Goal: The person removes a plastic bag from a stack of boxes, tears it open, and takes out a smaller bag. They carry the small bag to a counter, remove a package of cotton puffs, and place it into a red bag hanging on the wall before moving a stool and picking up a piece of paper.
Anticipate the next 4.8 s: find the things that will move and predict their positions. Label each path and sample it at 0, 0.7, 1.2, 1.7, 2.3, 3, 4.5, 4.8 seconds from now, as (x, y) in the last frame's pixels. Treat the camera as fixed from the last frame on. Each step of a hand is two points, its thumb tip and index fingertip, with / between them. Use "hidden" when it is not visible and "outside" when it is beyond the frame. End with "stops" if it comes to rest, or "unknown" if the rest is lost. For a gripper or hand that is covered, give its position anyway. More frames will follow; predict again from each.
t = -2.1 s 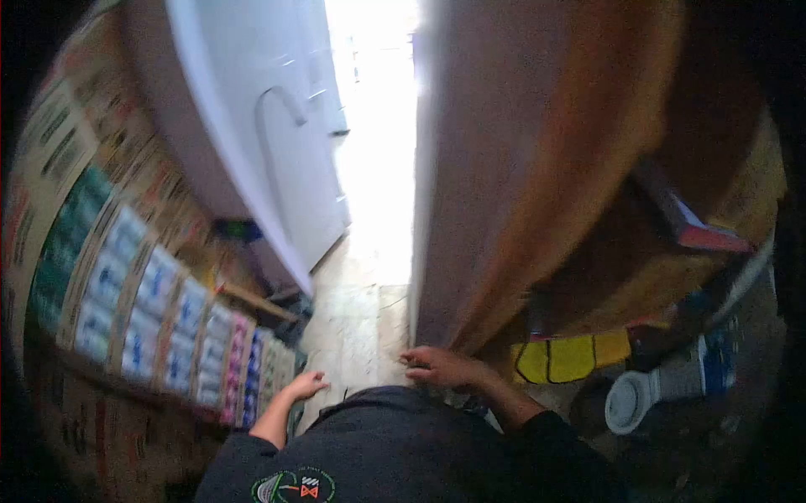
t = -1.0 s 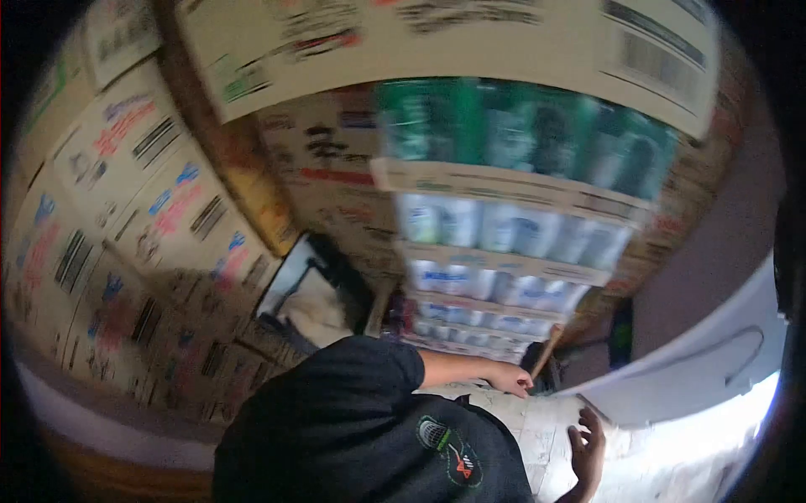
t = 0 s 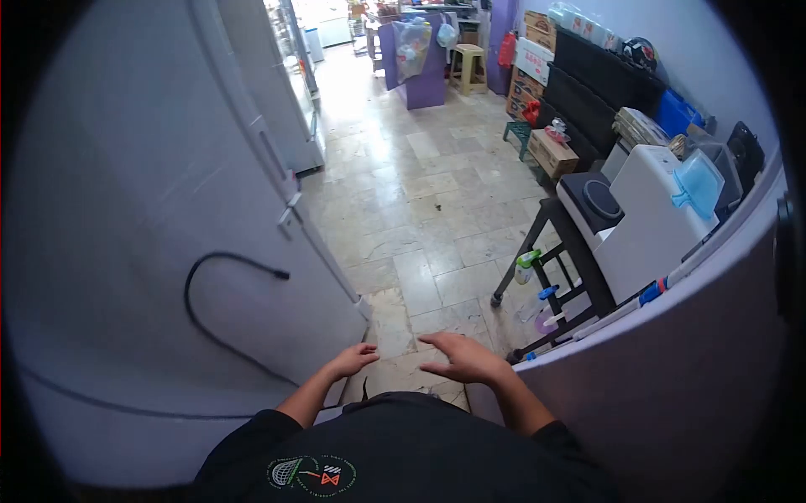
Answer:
left hand: (377, 359)/(374, 351) (435, 193)/(432, 195) (393, 164)/(386, 166) (441, 125)/(436, 126) (494, 99)/(491, 101) (512, 57)/(511, 59) (558, 16)/(559, 12) (558, 14)/(559, 13)
right hand: (425, 366)/(425, 336) (478, 192)/(489, 187) (499, 112)/(503, 110) (527, 101)/(533, 103) (559, 78)/(565, 79) (561, 31)/(564, 28) (541, 22)/(546, 21) (539, 20)/(543, 19)

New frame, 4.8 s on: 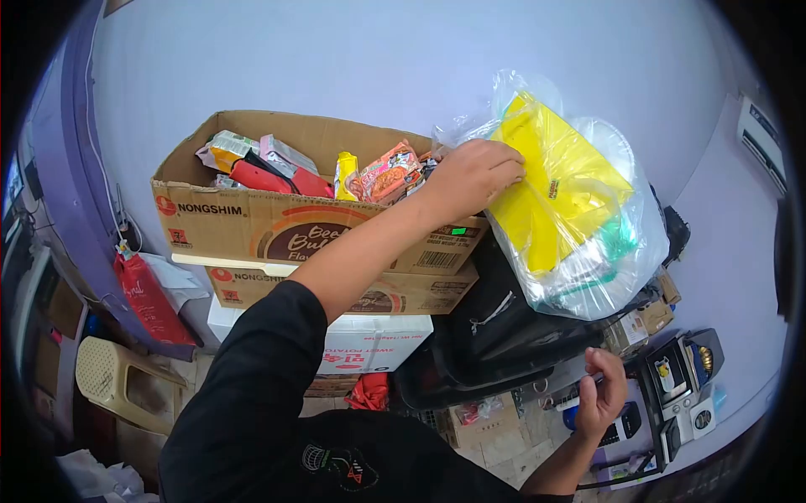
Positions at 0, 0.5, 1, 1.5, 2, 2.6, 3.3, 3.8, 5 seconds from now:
large clear bag of plastic containers with yellow sheet: (577, 209) (579, 210) (564, 218) (548, 220) (567, 225) (551, 218) (565, 226) (552, 217) (564, 206)
left hand: (515, 182)/(518, 171) (510, 181)/(515, 171) (512, 250)/(493, 216) (525, 271)/(515, 245) (491, 234)/(482, 191) (440, 213)/(442, 186) (496, 241)/(500, 218) (525, 224)/(516, 203) (134, 377)/(137, 365)
right hand: (582, 378)/(595, 356) (567, 374)/(580, 353) (559, 390)/(575, 372) (560, 393)/(573, 374) (602, 400)/(607, 385) (600, 395)/(604, 382) (601, 398)/(604, 385) (595, 396)/(593, 384) (524, 330)/(539, 325)

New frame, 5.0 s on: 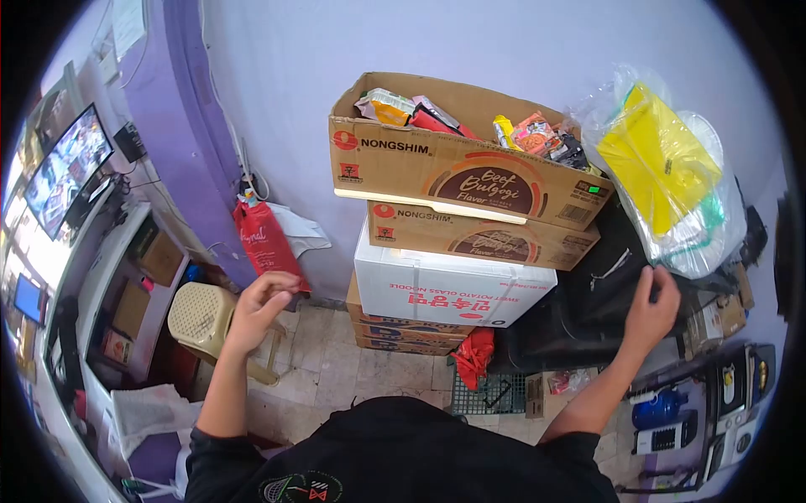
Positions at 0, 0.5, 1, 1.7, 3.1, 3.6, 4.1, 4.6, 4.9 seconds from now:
large clear bag of plastic containers with yellow sheet: (667, 182) (657, 153) (658, 156) (659, 162) (686, 220) (707, 270) (700, 267) (706, 262) (708, 255)
torn strip of clear plastic wrap: hidden hidden hidden hidden (651, 134) (692, 173) (609, 163) (603, 153) (668, 162)
left hand: (289, 296)/(294, 284) (240, 292)/(244, 283) (255, 289)/(259, 279) (360, 315)/(365, 303) (629, 216)/(626, 129) (650, 175)/(663, 172) (506, 175)/(521, 170) (501, 186)/(521, 159) (646, 166)/(674, 90)
right hand: (644, 269)/(655, 268) (631, 179)/(636, 187) (606, 156)/(619, 145) (600, 132)/(603, 126) (750, 311)/(755, 299) (754, 343)/(762, 338) (747, 346)/(752, 344) unknown

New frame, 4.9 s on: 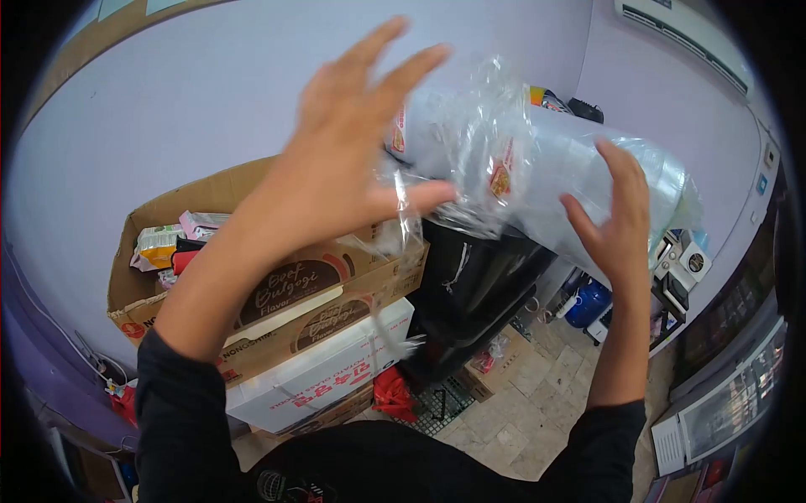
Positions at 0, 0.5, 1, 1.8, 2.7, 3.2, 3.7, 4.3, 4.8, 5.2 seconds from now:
large clear bag of plastic containers with yellow sheet: (554, 182) (556, 187) (542, 180) (535, 172) (535, 172) (533, 173) (527, 165) (481, 172) (461, 187) (469, 190)
torn strip of clear plastic wrap: (466, 170) (490, 171) (454, 208) (435, 357) (730, 366) (741, 398) (719, 420) (703, 320) (658, 231) (636, 204)
left hand: (435, 194)/(443, 64) (502, 144)/(531, 78) (441, 179)/(443, 162) (414, 403)/(425, 361) (565, 235)/(568, 186) (666, 219)/(657, 158) (671, 311)/(691, 287) (653, 237)/(650, 232) (658, 238)/(655, 236) (646, 234)/(646, 232)
right hand: (582, 193)/(602, 149) (555, 137)/(561, 120) (533, 134)/(555, 127) (562, 215)/(538, 177) (739, 380)/(745, 337) (731, 435)/(736, 425) (729, 431)/(731, 420) (697, 333)/(711, 321) (651, 238)/(663, 212) (636, 203)/(644, 195)

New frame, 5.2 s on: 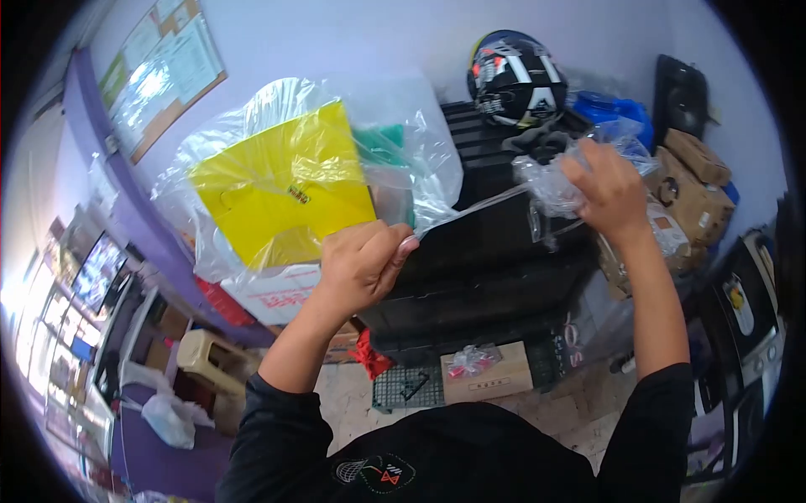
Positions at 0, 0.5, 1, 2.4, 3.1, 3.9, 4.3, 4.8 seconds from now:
large clear bag of plastic containers with yellow sheet: (315, 176) (312, 179) (343, 151) (340, 175) (339, 171) (339, 172) (337, 167) (331, 167)
torn strip of clear plastic wrap: (560, 182) (582, 220) (531, 333) (581, 364) (599, 343) (586, 357) (499, 350) (499, 350)
left hand: (413, 242)/(405, 236) (408, 257)/(406, 244) (445, 218)/(485, 191) (398, 178)/(409, 175) (388, 183)/(404, 184) (377, 186)/(400, 185) (378, 188)/(400, 186) (386, 189)/(403, 189)
right hand: (574, 182)/(565, 157) (590, 226)/(597, 205) (554, 338)/(570, 295) (597, 359)/(613, 310) (615, 310)/(596, 294) (608, 358)/(601, 354) (537, 206)/(530, 215) (468, 164)/(484, 188)

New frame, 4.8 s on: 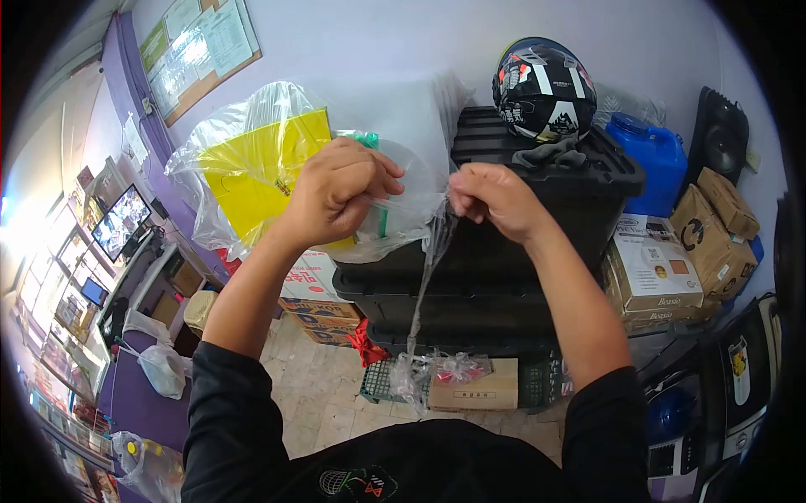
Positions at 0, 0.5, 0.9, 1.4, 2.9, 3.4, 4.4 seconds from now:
large clear bag of plastic containers with yellow sheet: (321, 163) (331, 163) (333, 157) (339, 161) (318, 164) stops
torn strip of clear plastic wrap: (411, 371) (486, 370) (487, 369) (487, 369) (413, 460) outside outside
left hand: (359, 193)/(371, 195) (344, 199)/(359, 200) (327, 200)/(339, 198) (331, 197)/(340, 202) (349, 190)/(365, 185) outside outside
right hand: (450, 176)/(465, 202) (466, 208)/(465, 237) (496, 156)/(467, 192) (456, 148)/(462, 172) outside unknown

